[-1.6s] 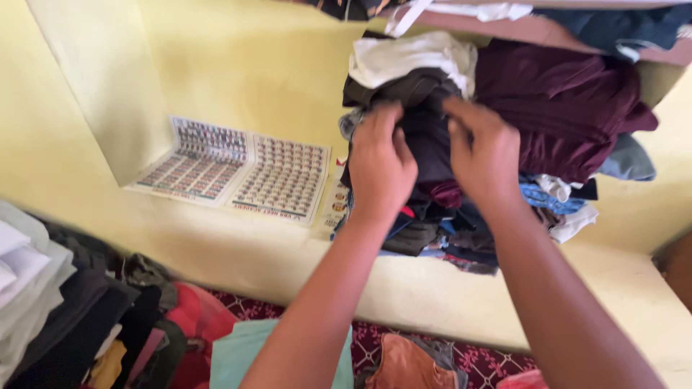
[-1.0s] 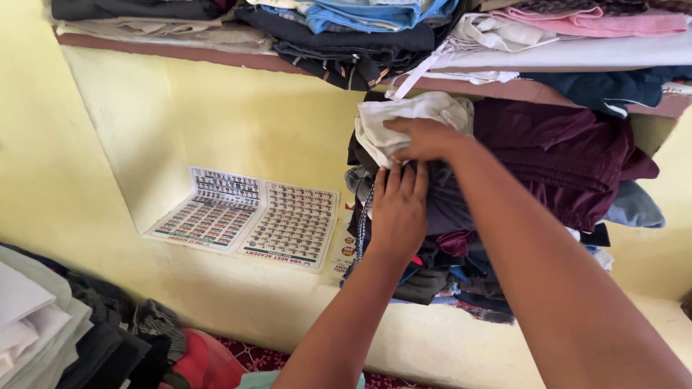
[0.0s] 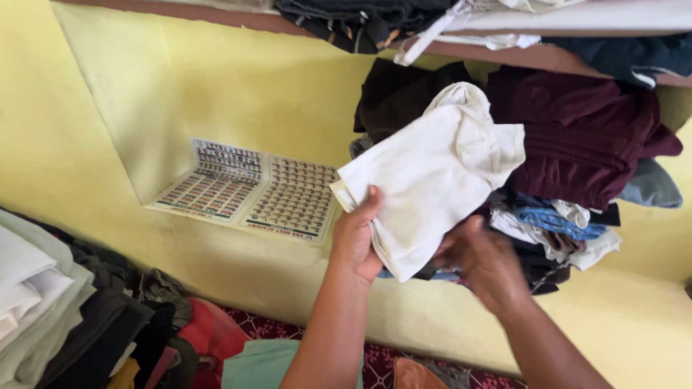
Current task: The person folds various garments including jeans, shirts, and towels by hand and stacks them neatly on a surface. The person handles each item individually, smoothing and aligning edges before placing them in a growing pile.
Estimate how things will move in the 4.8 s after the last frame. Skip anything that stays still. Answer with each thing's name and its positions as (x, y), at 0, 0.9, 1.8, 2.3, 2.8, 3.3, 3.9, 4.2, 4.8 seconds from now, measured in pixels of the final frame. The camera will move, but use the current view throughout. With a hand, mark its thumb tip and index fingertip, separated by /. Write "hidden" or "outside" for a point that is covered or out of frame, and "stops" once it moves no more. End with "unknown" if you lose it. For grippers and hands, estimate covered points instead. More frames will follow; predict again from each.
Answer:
white folded garment: (430, 180) (425, 337) outside outside stops
dark brown folded garment: (400, 106) (400, 106) (400, 106) (400, 106) (407, 100) (399, 94) (378, 96) (387, 63) (324, 258)
left hand: (377, 188)/(385, 176) (376, 287)/(398, 299) (401, 369)/(406, 375) (407, 307)/(409, 304) (411, 218)/(415, 210) (358, 179)/(359, 167) (364, 83)/(362, 80) (346, 118)/(357, 115) (304, 232)/(339, 214)
right hand: (477, 213)/(445, 233) (474, 340)/(455, 314) (484, 382)/(478, 369) (437, 285)/(429, 274) (400, 134)/(408, 103) (435, 96)/(434, 80) (380, 120)/(399, 71) (417, 68)/(425, 34) (402, 247)/(382, 226)

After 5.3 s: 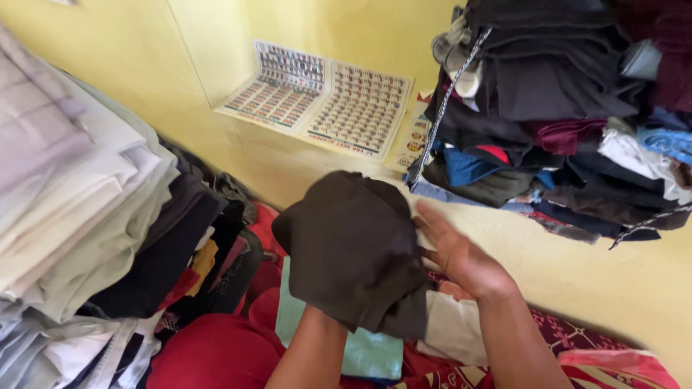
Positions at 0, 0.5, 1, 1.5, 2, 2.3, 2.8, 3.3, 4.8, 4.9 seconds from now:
dark brown folded garment: (355, 251) (361, 297) (343, 290) (341, 304) (331, 299) stops
charcoal shorts with drawstring: (551, 70) (551, 70) (551, 70) (551, 70) (551, 70) (556, 39) (536, 67) (614, 3) (475, 246) (467, 253)
left hand: (342, 215)/(369, 207) (342, 245)/(360, 239) (317, 270)/(325, 271) (326, 312)/(311, 305) (423, 173)/(417, 153) (509, 95)/(504, 67) (476, 84)/(459, 64) (484, 90)/(486, 84) (337, 188)/(401, 178) (332, 200)/(395, 195)
right hand: (442, 260)/(417, 206) (388, 287)/(382, 281) (364, 304)/(366, 298) (365, 336)/(369, 332) (481, 160)/(483, 147) (548, 59)/(556, 32) (516, 150)/(500, 45) outside (524, 286)/(500, 228) (520, 285)/(492, 234)

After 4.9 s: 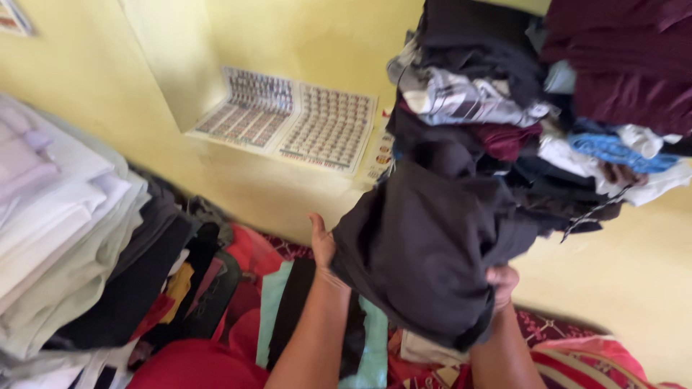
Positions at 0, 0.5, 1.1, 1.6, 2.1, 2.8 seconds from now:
charcoal shorts with drawstring: (432, 246) (424, 265) (370, 285) (338, 243) (330, 290) (334, 286)
left hand: (309, 209)/(369, 201) (337, 268)/(367, 278) (298, 287)/(336, 274) (319, 248)/(313, 219) (306, 308)/(307, 305) (308, 300)/(314, 292)
right hand: (489, 275)/(461, 230) (462, 237)/(441, 231) (375, 276)/(370, 270) (348, 255)/(352, 242) (330, 325)/(332, 323) (358, 313)/(361, 299)

